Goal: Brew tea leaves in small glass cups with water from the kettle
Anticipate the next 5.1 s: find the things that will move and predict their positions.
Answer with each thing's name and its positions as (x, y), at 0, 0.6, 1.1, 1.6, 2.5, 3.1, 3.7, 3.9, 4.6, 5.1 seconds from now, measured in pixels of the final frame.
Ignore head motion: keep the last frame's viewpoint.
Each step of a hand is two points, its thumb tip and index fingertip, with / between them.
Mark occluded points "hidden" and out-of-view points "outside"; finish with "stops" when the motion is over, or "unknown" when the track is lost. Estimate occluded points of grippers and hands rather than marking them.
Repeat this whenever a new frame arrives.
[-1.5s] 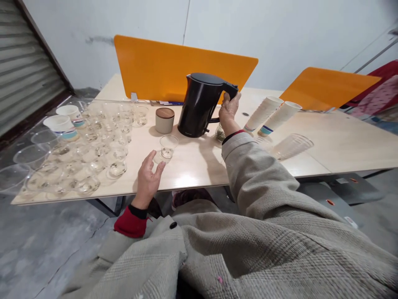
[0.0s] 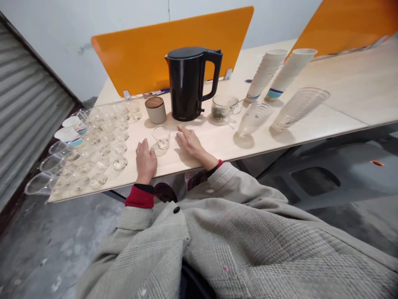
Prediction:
right hand: (177, 133)/(175, 127) (173, 145)/(178, 133) stops

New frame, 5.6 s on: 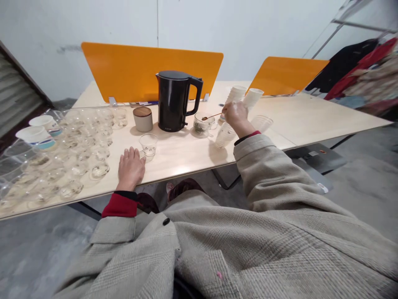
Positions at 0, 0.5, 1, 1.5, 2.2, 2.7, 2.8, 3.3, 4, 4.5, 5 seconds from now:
long gold spoon: (213, 115) (198, 112) (156, 137) stops
right hand: (225, 109)/(224, 112) (218, 107)/(208, 111) (161, 128)/(162, 136) (158, 130)/(158, 138) (164, 131)/(160, 134) (164, 128)/(162, 131) (163, 128)/(161, 132) (163, 130)/(161, 133) (165, 129)/(162, 131) (163, 131)/(160, 133) (161, 130)/(159, 134)

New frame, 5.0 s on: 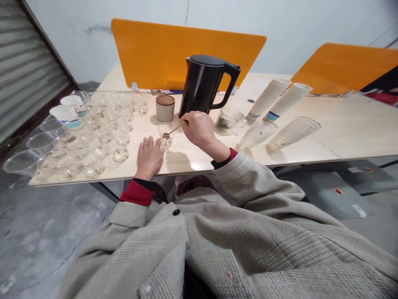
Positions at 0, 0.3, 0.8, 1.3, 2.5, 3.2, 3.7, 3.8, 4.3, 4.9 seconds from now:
long gold spoon: (175, 129) (183, 122) (175, 131) (224, 96) (237, 116) stops
right hand: (185, 121)/(180, 125) (196, 114)/(189, 117) (180, 125)/(178, 133) (246, 90)/(235, 94) (194, 130)/(198, 117) (165, 143)/(168, 127) (179, 141)/(183, 122) (185, 139)/(189, 124) (177, 145)/(180, 134) (176, 147)/(173, 136)

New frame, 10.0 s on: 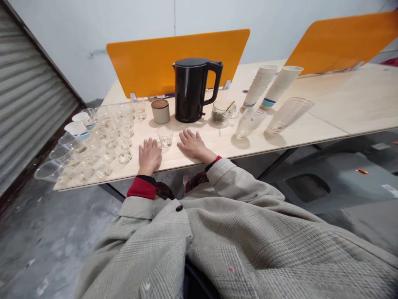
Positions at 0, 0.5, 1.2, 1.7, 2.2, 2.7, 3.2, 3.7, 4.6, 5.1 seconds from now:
clear plastic cup: (165, 136) (165, 136) (165, 136) (162, 137) (140, 123) (138, 121) stops
clear plastic cup: hidden hidden hidden hidden hidden hidden hidden (250, 113) (255, 113) (191, 120)
right hand: (178, 143)/(180, 134) (178, 144)/(180, 134) (176, 144)/(179, 132) (160, 140)/(163, 131) (142, 127)/(148, 123) (140, 125)/(146, 122) (146, 129)/(149, 122) (247, 92)/(247, 95) (264, 105)/(260, 112) (195, 121)/(193, 128)

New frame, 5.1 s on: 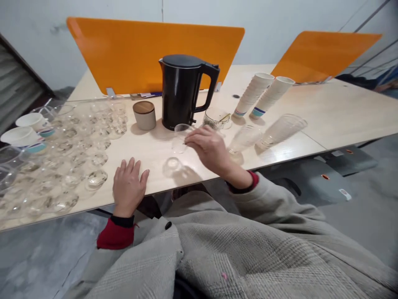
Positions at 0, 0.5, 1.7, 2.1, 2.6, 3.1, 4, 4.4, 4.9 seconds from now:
clear plastic cup: (182, 138) (153, 146) (152, 141) stops
beige ceramic tea canister: (145, 119) (145, 119) (145, 121) (144, 114) (158, 140) (158, 171) (162, 167) stops
round wooden lid: (144, 107) (144, 107) (144, 109) (144, 102) (168, 122) (159, 161) (182, 142) (193, 154) (194, 154)
left hand: (146, 170)/(140, 162) (147, 171)/(140, 162) (149, 172)/(142, 163) (148, 172)/(142, 163) (144, 171)/(140, 162) (160, 182)/(147, 159) (168, 179)/(150, 155) (165, 178)/(146, 156) (164, 178)/(146, 156)
right hand: (187, 140)/(183, 146) (154, 148)/(153, 153) (140, 122)/(143, 105) (139, 114)/(143, 95) (159, 144)/(160, 105) (154, 179)/(156, 146) (174, 149)/(183, 128) (189, 153)/(199, 138) (221, 115)/(217, 115)

